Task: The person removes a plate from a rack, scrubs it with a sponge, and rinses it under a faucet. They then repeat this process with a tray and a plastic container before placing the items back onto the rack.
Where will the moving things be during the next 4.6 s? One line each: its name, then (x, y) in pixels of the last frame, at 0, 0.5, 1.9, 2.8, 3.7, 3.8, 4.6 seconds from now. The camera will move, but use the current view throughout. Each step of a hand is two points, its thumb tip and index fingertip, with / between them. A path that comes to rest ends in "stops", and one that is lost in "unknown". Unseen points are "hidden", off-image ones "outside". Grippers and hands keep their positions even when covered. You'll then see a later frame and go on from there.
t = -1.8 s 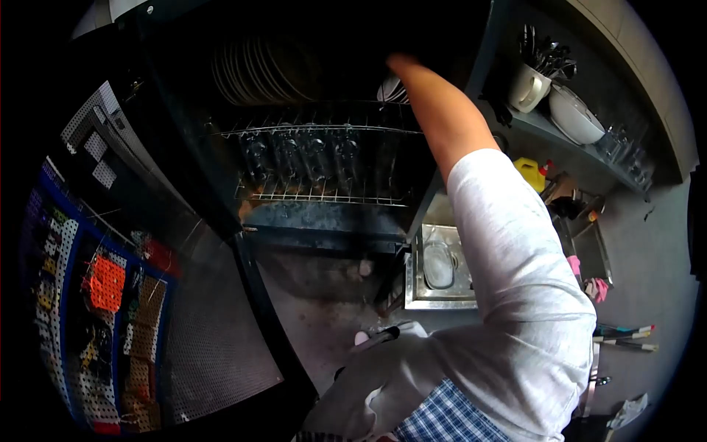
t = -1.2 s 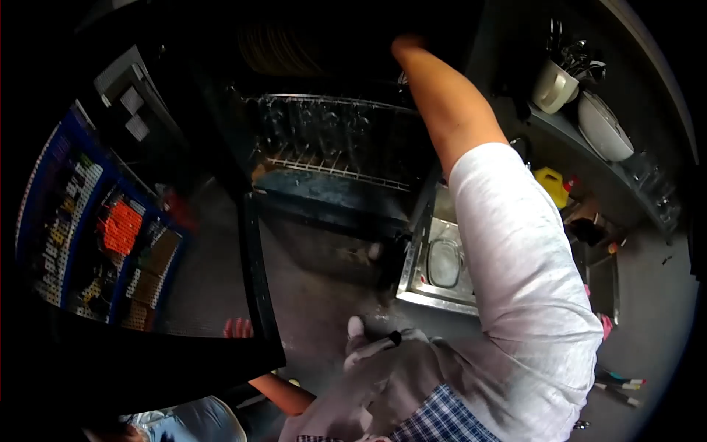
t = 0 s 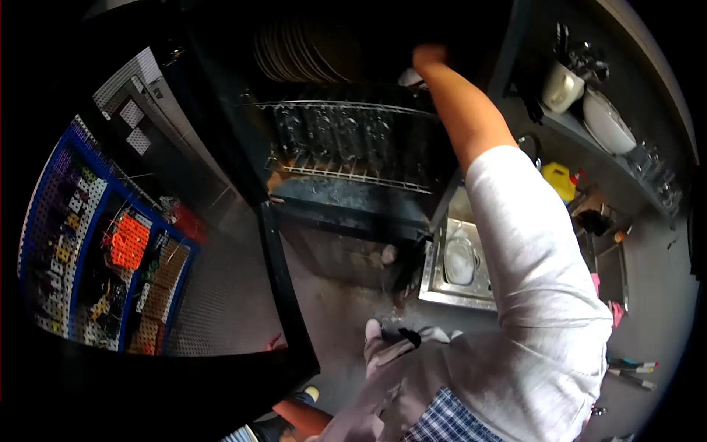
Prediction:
oblong metal tray: (460, 261) hidden (464, 258) (495, 247) (504, 235) (508, 231) (496, 234)
yellow and green sponge: hidden (539, 258) (539, 258) (541, 240) (515, 227) (520, 230) (505, 175)
black cabinet door with glass panel: (166, 243) (273, 257) (437, 150) stops
left hand: (277, 343)/(284, 337) (332, 330)/(346, 323) (451, 261)/(442, 258) (477, 250)/(476, 245) (479, 236)/(473, 239) (486, 233)/(478, 236) (480, 233)/(475, 235)
right hand: (415, 51)/(416, 51) (516, 297)/(511, 286) (554, 258)/(556, 248) (540, 234)/(541, 229) (514, 224)/(521, 218) (520, 227)/(527, 221) (506, 178)/(505, 175)

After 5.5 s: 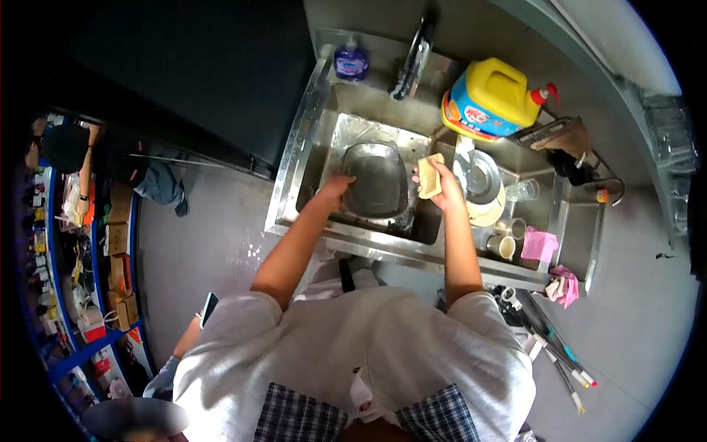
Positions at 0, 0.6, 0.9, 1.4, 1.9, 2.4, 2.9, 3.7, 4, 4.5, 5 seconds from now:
oblong metal tray: (374, 180) (391, 205) (393, 201) (397, 168) (376, 168) (366, 134) (358, 152) (357, 147) (370, 135) (386, 145) (389, 135)
yellow and green sponge: (429, 176) (395, 156) (388, 163) (383, 156) (378, 149) (365, 166) (389, 173) (401, 141) (406, 129) (448, 124) (343, 133)
left hand: (353, 174)/(350, 174) (381, 183)/(372, 170) (369, 178)/(361, 169) (363, 155)/(364, 152) (354, 152)/(351, 148) (340, 132)/(343, 134) (326, 144)/(329, 144) (343, 148)/(339, 140) (342, 116)/(369, 118) (349, 125)/(372, 124) (336, 124)/(362, 119)
right hand: (433, 158)/(421, 160) (392, 161)/(401, 152) (389, 169)/(388, 153) (378, 176)/(374, 154) (387, 163)/(381, 138) (371, 179)/(371, 153) (391, 182)/(398, 163) (382, 131)/(385, 124) (404, 132)/(411, 119) (461, 122)/(463, 111) (348, 146)/(353, 125)

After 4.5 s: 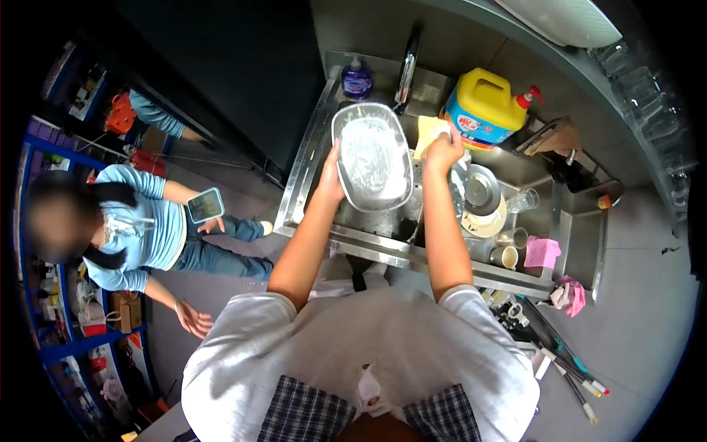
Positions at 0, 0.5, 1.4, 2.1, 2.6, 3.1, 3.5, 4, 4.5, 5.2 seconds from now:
oblong metal tray: (372, 157) (377, 148) (364, 171) (376, 147) (368, 140) (365, 162) (351, 162) (334, 181) (325, 175) (319, 161)
yellow and green sponge: (430, 135) (334, 147) (339, 146) (342, 133) (345, 162) (369, 132) (377, 136) (323, 135) (354, 140) (293, 160)
left hand: (338, 140)/(360, 139) (330, 141)/(353, 136) (323, 153)/(353, 154) (335, 131)/(363, 133) (344, 134)/(362, 137) (341, 145)/(357, 148) (328, 157)/(343, 159) (348, 161)/(358, 170) (348, 169)/(347, 194) (329, 157)/(333, 181)
right hand: (440, 131)/(442, 120) (339, 159)/(343, 141) (337, 161)/(344, 149) (346, 144)/(347, 131) (354, 174)/(354, 156) (375, 145)/(367, 123) (382, 149)/(378, 143) (326, 150)/(329, 130) (358, 147)/(360, 136) (300, 177)/(292, 163)

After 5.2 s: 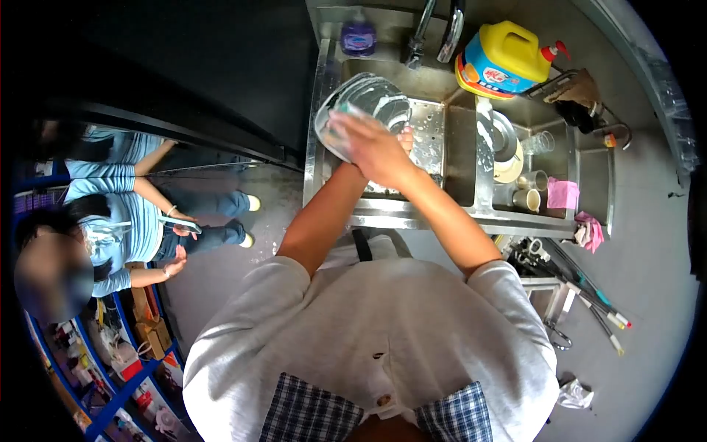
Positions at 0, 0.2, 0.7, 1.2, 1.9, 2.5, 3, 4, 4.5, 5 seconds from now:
oblong metal tray: (362, 114) (368, 130) (368, 127) (370, 122) (361, 125) (379, 127) (365, 133) (389, 136) (416, 121) (399, 123)
yellow and green sponge: (345, 113) (356, 100) (400, 100) (397, 99) (388, 110) (415, 145) (514, 135) (488, 140) stops
left hand: (375, 108)/(383, 136) (389, 110)/(394, 138) (389, 114)/(394, 137) (387, 113)/(397, 122) (374, 121)/(387, 111) (393, 125)/(407, 124) (376, 129)/(383, 126) (369, 129)/(367, 127) (393, 112)/(387, 112) (377, 109)/(372, 120)
right hand: (357, 133)/(344, 116) (361, 119)/(352, 103) (399, 109)/(400, 94) (398, 111)/(401, 97) (390, 128)/(392, 113) (428, 142)/(425, 134) (498, 138)/(501, 133) (416, 66)/(418, 62) (399, 126)/(401, 101) (409, 132)/(411, 110)

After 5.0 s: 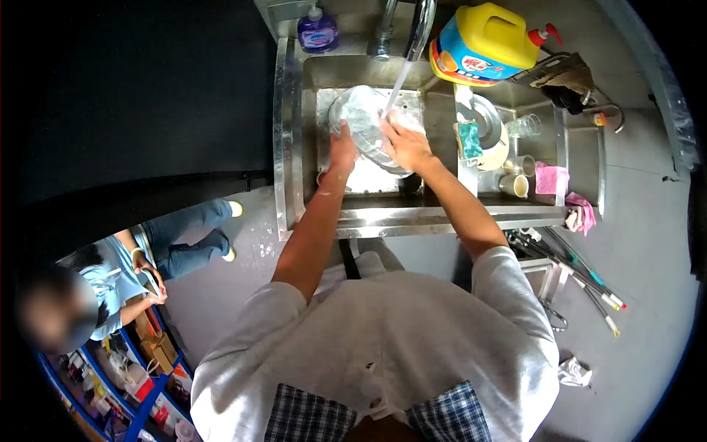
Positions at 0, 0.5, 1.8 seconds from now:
oblong metal tray: (369, 128) (352, 110) (390, 123)
left hand: (342, 118)/(340, 126) (326, 104)/(325, 115) (361, 100)/(351, 84)
right hand: (380, 140)/(380, 116) (368, 153)/(377, 128) (415, 137)/(415, 131)

